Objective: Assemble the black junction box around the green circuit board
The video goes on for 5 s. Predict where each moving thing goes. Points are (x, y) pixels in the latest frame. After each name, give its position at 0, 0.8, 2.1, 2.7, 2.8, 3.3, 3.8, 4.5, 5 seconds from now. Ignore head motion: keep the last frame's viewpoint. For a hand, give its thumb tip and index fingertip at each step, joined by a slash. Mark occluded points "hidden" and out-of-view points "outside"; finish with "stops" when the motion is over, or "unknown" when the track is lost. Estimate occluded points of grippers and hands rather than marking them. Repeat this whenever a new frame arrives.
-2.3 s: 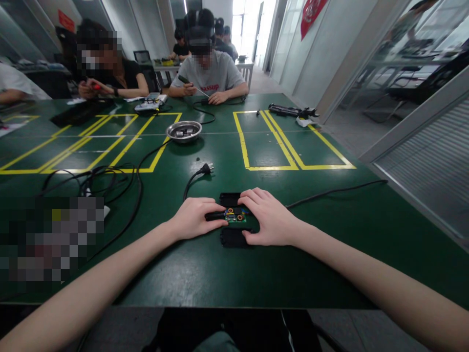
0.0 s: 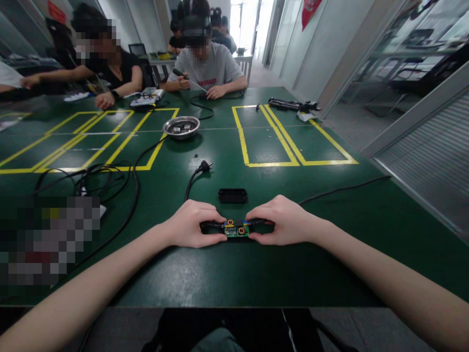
green circuit board with black power cable: (236, 229) (235, 221) stops
black junction box base: (237, 239) (236, 227) stops
black junction box lid: (233, 196) (233, 196) (233, 196) (233, 196) (233, 196) (233, 195) (235, 202) stops
left hand: (226, 238)/(225, 227) (226, 233)/(225, 215) (221, 217)/(216, 225) (224, 229)/(218, 224) (225, 229)/(218, 224) (220, 217)/(225, 194) (224, 232)/(229, 199) (225, 232)/(233, 196) (225, 231)/(233, 197)
right hand: (251, 234)/(247, 227) (249, 219)/(249, 218) (253, 215)/(258, 223) (251, 214)/(259, 221) (251, 215)/(260, 221) (251, 199)/(240, 191) (249, 206)/(240, 201) stops

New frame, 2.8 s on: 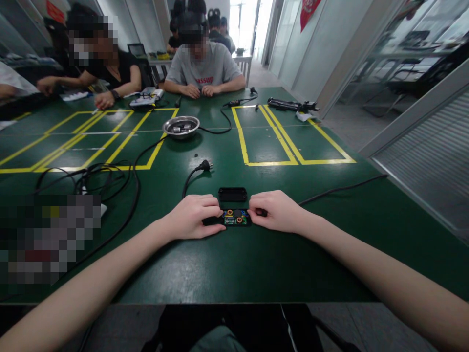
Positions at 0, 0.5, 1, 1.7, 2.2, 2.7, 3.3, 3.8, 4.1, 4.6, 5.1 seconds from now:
black junction box lid: (233, 195) (233, 194) (234, 201) (235, 202) (236, 203) (236, 210) (237, 214) (238, 213) (236, 213) (237, 216) (238, 218)
left hand: (225, 227)/(218, 222) (220, 216)/(225, 193) (224, 230)/(229, 197) (225, 230)/(232, 195) (225, 230)/(233, 195) (225, 229)/(230, 209) (226, 228)/(228, 214) (226, 224)/(228, 213) (226, 224)/(229, 209) (226, 221)/(224, 218) (233, 226)/(224, 223)
right hand: (251, 213)/(259, 219) (250, 198)/(239, 190) (249, 205)/(240, 200) (248, 204)/(241, 198) (249, 205)/(243, 199) (250, 218)/(250, 215) (252, 225)/(255, 221) (250, 224)/(233, 210) (248, 218)/(232, 208) (245, 219)/(231, 210) (239, 231)/(236, 219)

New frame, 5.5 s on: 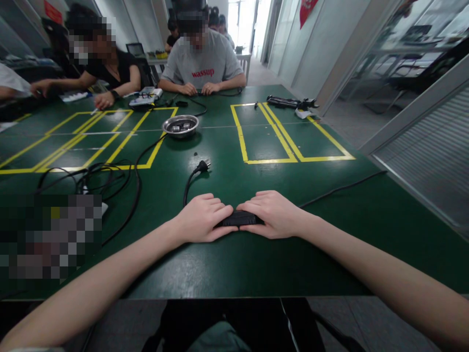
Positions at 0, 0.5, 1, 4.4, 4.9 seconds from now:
black junction box base: (237, 224) (236, 223) (234, 216) (326, 159) (304, 166)
black junction box lid: (238, 217) (233, 216) (233, 208) (322, 153) (301, 159)
left hand: (238, 229)/(226, 219) (238, 224)/(225, 219) (235, 220)/(222, 211) (226, 215)/(233, 205) (227, 216)/(234, 206)
right hand: (238, 228)/(240, 218) (240, 224)/(232, 207) (237, 221)/(233, 203) (323, 153)/(334, 153) unknown

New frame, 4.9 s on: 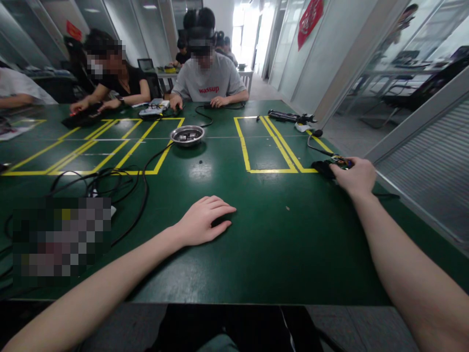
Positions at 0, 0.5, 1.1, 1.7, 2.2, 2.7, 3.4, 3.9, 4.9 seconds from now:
green circuit board with black power cable: hidden (294, 174) (243, 228) (241, 222) (238, 217) stops
black junction box base: (304, 176) (284, 182) (244, 250) (241, 243) (238, 239) (239, 239) (238, 237) (240, 236) (239, 222)
black junction box lid: (301, 170) (282, 176) (236, 241) (234, 204) (233, 202) stops
left hand: (230, 222)/(237, 213) (230, 221)/(237, 213) (230, 225)/(231, 226) (227, 220)/(229, 219) (225, 218)/(227, 215) (226, 225)/(227, 216) (226, 222)/(227, 214) (224, 220)/(227, 215) (219, 218)/(220, 218)

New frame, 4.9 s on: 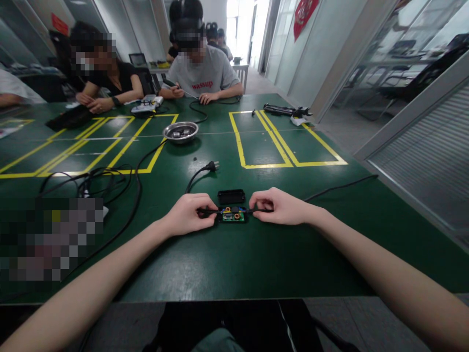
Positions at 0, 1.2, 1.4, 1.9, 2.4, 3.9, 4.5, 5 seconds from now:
black junction box lid: (232, 197) (232, 197) (232, 197) (231, 196) (232, 202) (233, 208) (235, 213) (235, 212)
left hand: (214, 215)/(215, 215) (214, 216)/(213, 224) (215, 216)/(213, 224) (224, 226)/(223, 196) (226, 226)/(231, 195) (225, 227)/(231, 204) (227, 226)/(227, 212) (230, 223)/(229, 212)
right hand: (254, 215)/(255, 215) (243, 203)/(246, 210) (241, 203)/(246, 210) (245, 198)/(238, 188) (245, 204)/(240, 198) (246, 214)/(246, 208) (248, 226)/(249, 216) (244, 221)/(230, 210)

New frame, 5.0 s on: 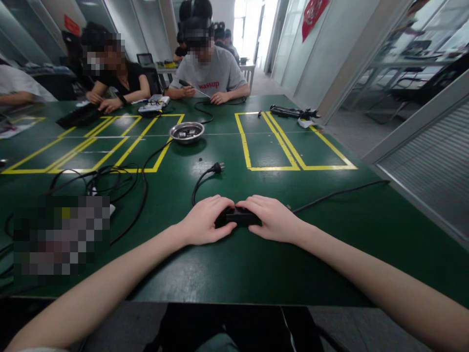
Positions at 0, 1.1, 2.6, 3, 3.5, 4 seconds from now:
black junction box base: (241, 223) (242, 225) (238, 217) (238, 216) (237, 214) (238, 211)
black junction box lid: (240, 214) (242, 218) (237, 210) (237, 209) (237, 207) (237, 204)
left hand: (235, 225)/(234, 213) (244, 228)/(231, 220) (239, 222)/(230, 212) (238, 222)/(231, 208) (237, 220)/(233, 207) (236, 216)/(236, 197)
right hand: (249, 224)/(235, 211) (240, 230)/(244, 221) (244, 219)/(241, 209) (245, 218)/(240, 208) (245, 219)/(236, 204) (247, 210)/(233, 192)

